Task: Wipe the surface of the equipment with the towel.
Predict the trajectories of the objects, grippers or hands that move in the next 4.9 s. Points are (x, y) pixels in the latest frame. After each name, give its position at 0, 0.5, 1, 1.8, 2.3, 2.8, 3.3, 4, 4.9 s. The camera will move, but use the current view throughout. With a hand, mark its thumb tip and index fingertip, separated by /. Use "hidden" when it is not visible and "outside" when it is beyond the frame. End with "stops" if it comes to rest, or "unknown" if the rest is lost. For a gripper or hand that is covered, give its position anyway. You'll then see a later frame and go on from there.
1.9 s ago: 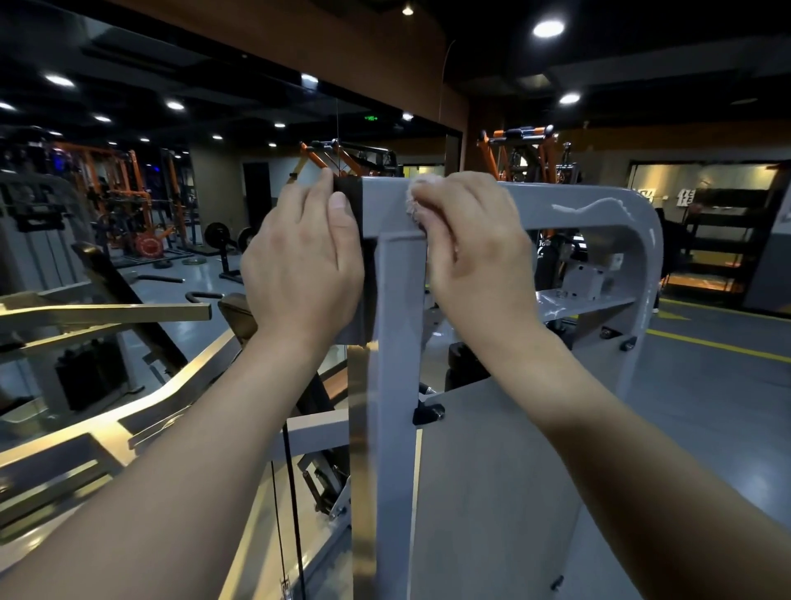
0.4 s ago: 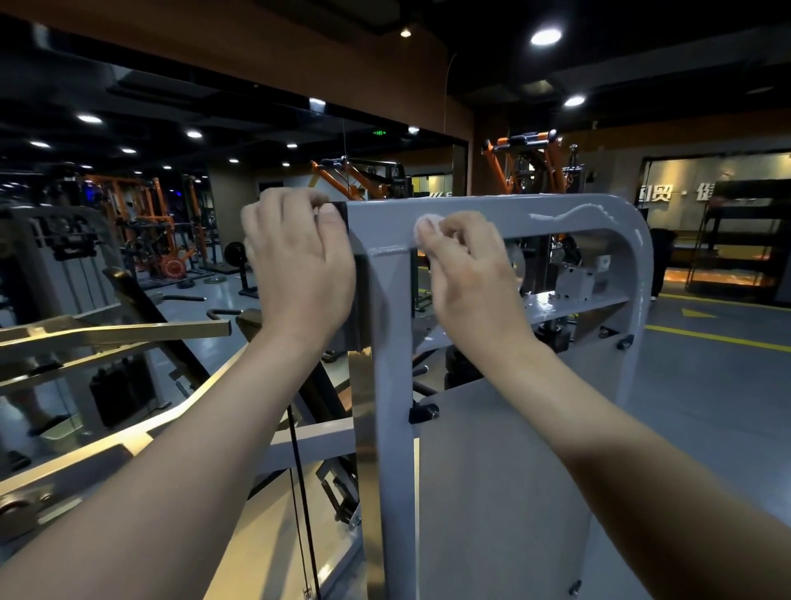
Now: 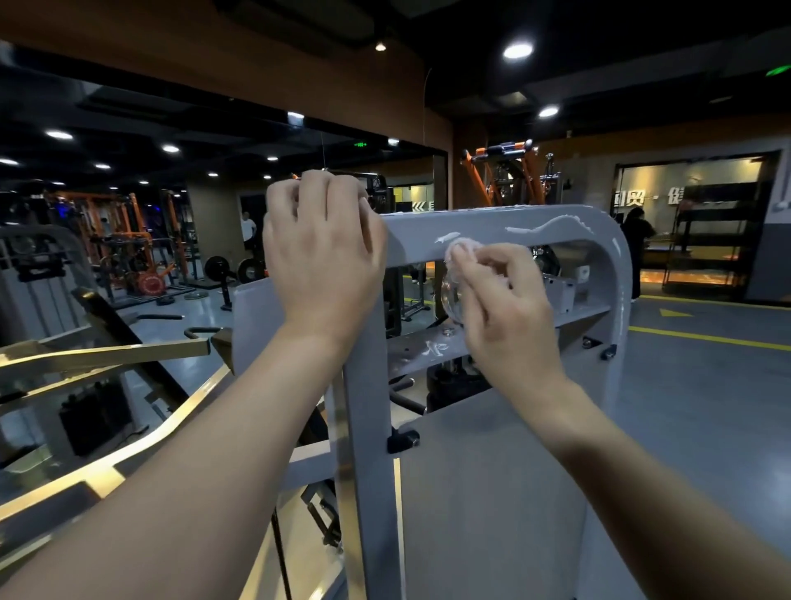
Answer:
small pale pink towel: (459, 251) (442, 246) (461, 217) (417, 236) (445, 232) (446, 223) (387, 237) (447, 259) (450, 211)
left hand: (355, 198)/(349, 199) (354, 204)/(345, 203) (352, 206)/(347, 206) (342, 215)/(345, 203) (335, 221)/(342, 204) (331, 227)/(343, 203) stops
right hand: (468, 277)/(460, 245) (449, 265)/(440, 243) (467, 223)/(464, 207) (419, 258)/(415, 232) (451, 254)/(442, 231) (453, 240)/(446, 220) (404, 266)/(389, 235) (434, 283)/(445, 238) (463, 234)/(464, 215)

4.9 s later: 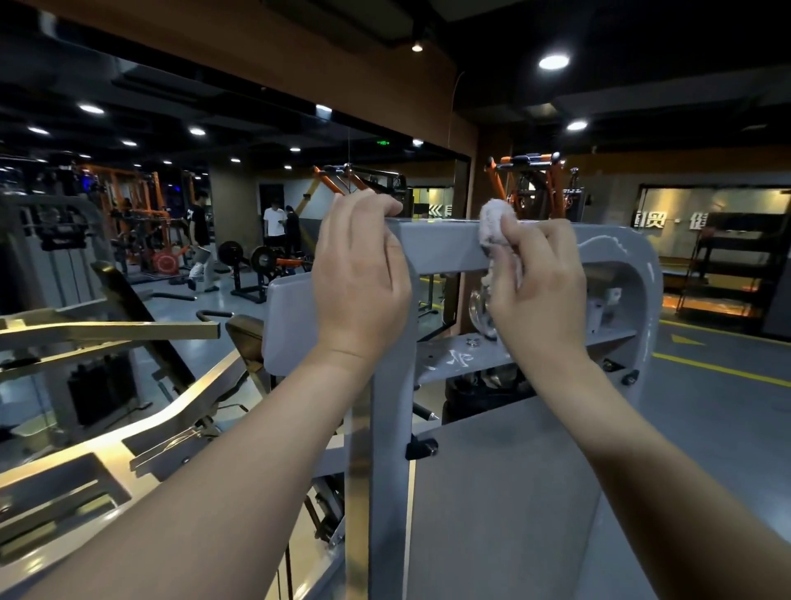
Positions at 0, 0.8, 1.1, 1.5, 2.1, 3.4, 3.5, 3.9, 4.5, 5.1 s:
small pale pink towel: (493, 223) (491, 237) (457, 253) (465, 256) (541, 247) (554, 240) (543, 243) (571, 248) (546, 238) (590, 254)
left hand: (378, 233)/(388, 211) (372, 233)/(385, 205) (370, 242)/(385, 209) (371, 247)/(387, 215) (547, 255)/(523, 198) (524, 267)/(513, 201) (524, 268)/(515, 202) (524, 269)/(515, 203) (527, 266)/(513, 203) (528, 271)/(520, 200)
right hand: (505, 247)/(507, 228) (501, 264)/(508, 224) (474, 282)/(473, 247) (471, 282)/(490, 229) (534, 266)/(533, 257) (569, 249)/(569, 216) (554, 256)/(551, 222) (577, 265)/(572, 234) (545, 255)/(547, 221) (598, 268)/(614, 227)

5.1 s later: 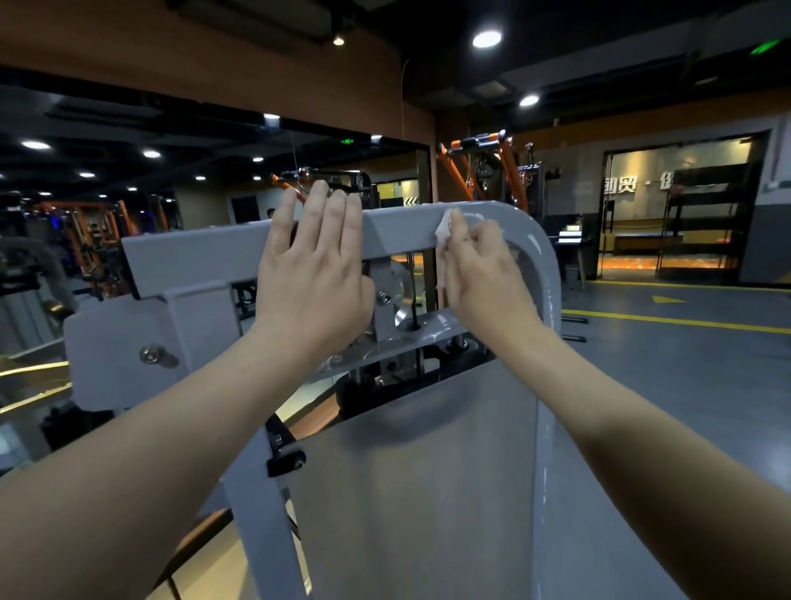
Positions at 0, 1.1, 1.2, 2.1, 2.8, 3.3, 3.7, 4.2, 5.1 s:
small pale pink towel: (444, 235) (438, 235) (478, 231) (440, 238) (479, 217) (436, 224) (434, 238) (499, 236) (524, 242)
left hand: (363, 263)/(343, 189) (416, 269)/(391, 189) (414, 269)/(389, 190) (416, 271)/(390, 190) (413, 274)/(392, 191) (414, 280)/(390, 191) (419, 279)/(392, 191) (495, 253)/(473, 176) (490, 260)/(460, 186)
right hand: (451, 248)/(463, 204) (445, 239)/(447, 218) (485, 222)/(488, 206) (450, 223)/(451, 218) (494, 191)/(499, 199) (444, 219)/(453, 226) (445, 221)/(453, 225) (514, 221)/(519, 228) (534, 233)/(536, 238)

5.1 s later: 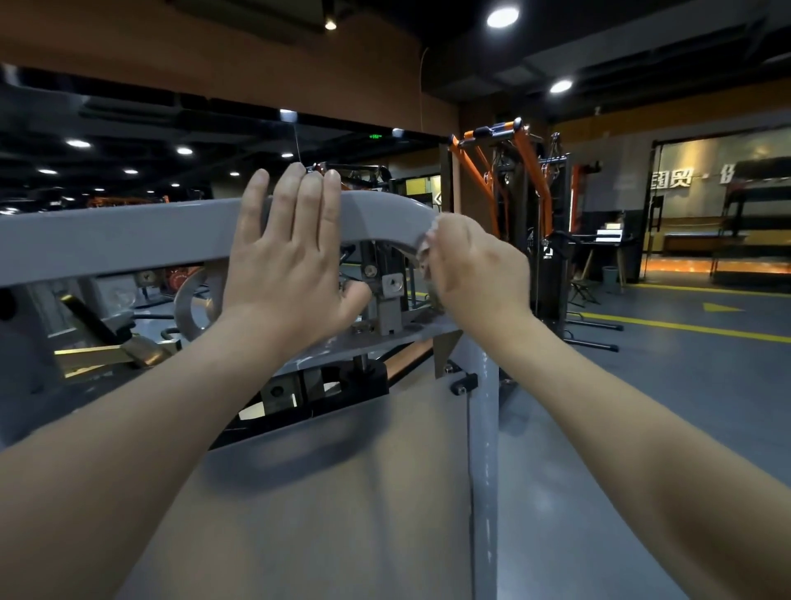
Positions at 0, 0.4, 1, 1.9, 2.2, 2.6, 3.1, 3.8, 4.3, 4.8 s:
small pale pink towel: (428, 245) (431, 238) (383, 218) (443, 219) (478, 272) (447, 229) (452, 243) (418, 224) (413, 220) (452, 241)
left hand: (362, 268)/(316, 170) (360, 268)/(317, 170) (361, 269)/(315, 167) (415, 308)/(390, 207) (412, 312)/(388, 212) (425, 296)/(391, 210) (428, 301)/(389, 214) (431, 302)/(390, 213) stops
right hand: (437, 233)/(446, 240) (442, 217)/(455, 216) (401, 189)/(410, 188) (452, 225)/(457, 216) (484, 280)/(485, 277) (447, 259)/(449, 241) (458, 263)/(452, 248) (433, 237)/(422, 218) (434, 235)/(420, 217) (469, 254)/(458, 244)

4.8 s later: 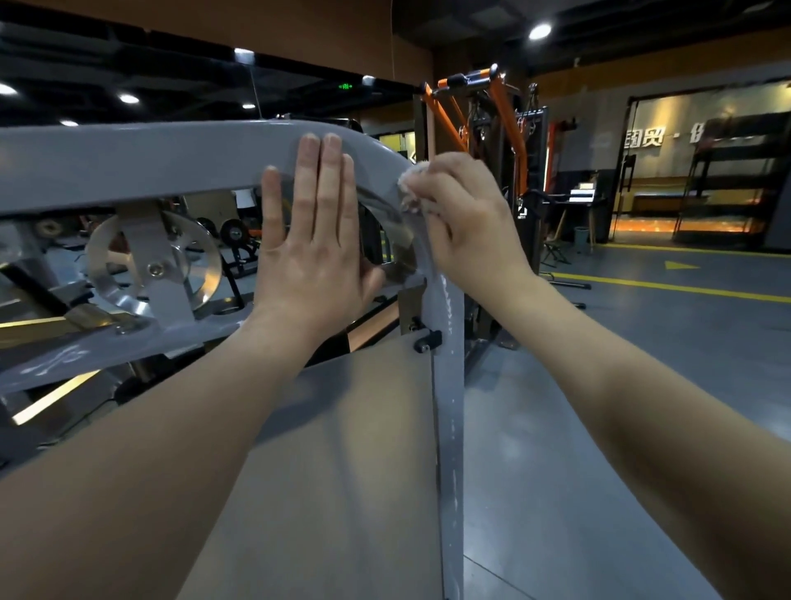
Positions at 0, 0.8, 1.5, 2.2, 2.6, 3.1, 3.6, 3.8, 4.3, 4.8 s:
small pale pink towel: (412, 184) (429, 249) (445, 311) (444, 271) (439, 247) (444, 275) (446, 276) (444, 249) (433, 209) (449, 286)
left hand: (392, 259)/(335, 150) (385, 252)/(334, 148) (382, 255)/(335, 150) (385, 254)/(334, 150) (384, 253)/(332, 149) (381, 253)/(339, 150) (395, 302)/(377, 261) (398, 305)/(378, 260) (402, 302)/(383, 262) (405, 325)/(392, 256)
right hand: (430, 199)/(418, 188) (444, 263)/(434, 251) (459, 322)/(447, 316) (456, 289)/(445, 278) (453, 267)/(442, 254) (456, 291)/(445, 280) (457, 285)/(446, 279) (453, 264)/(445, 255) (447, 226)/(438, 210) (464, 301)/(451, 293)

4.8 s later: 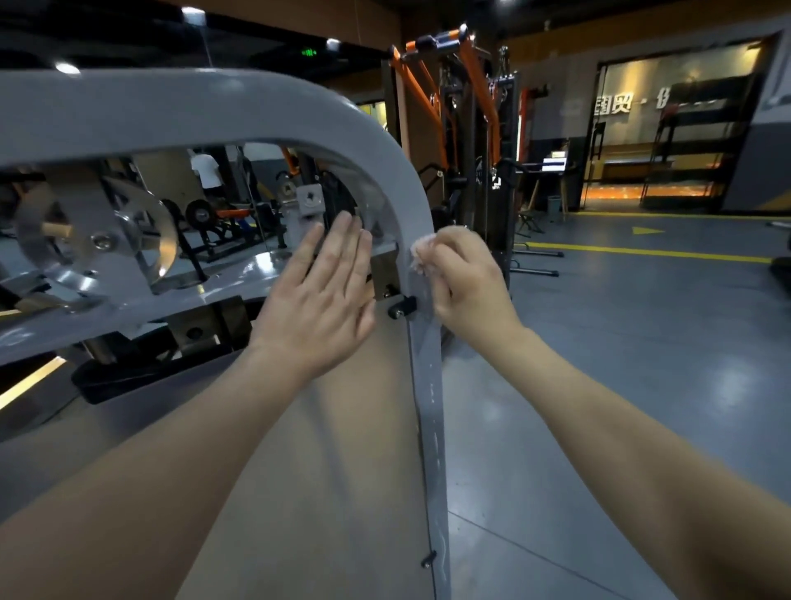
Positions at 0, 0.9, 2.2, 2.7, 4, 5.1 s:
small pale pink towel: (421, 250) (427, 287) (399, 172) (417, 249) (444, 464) outside
left hand: (378, 291)/(360, 219) (381, 294)/(364, 222) (381, 295)/(363, 222) (379, 294)/(362, 221) (376, 537)/(380, 523) outside
right hand: (437, 265)/(424, 257) (443, 299)/(430, 294) (407, 186)/(399, 175) (426, 261)/(416, 256) (442, 453)/(442, 461) outside

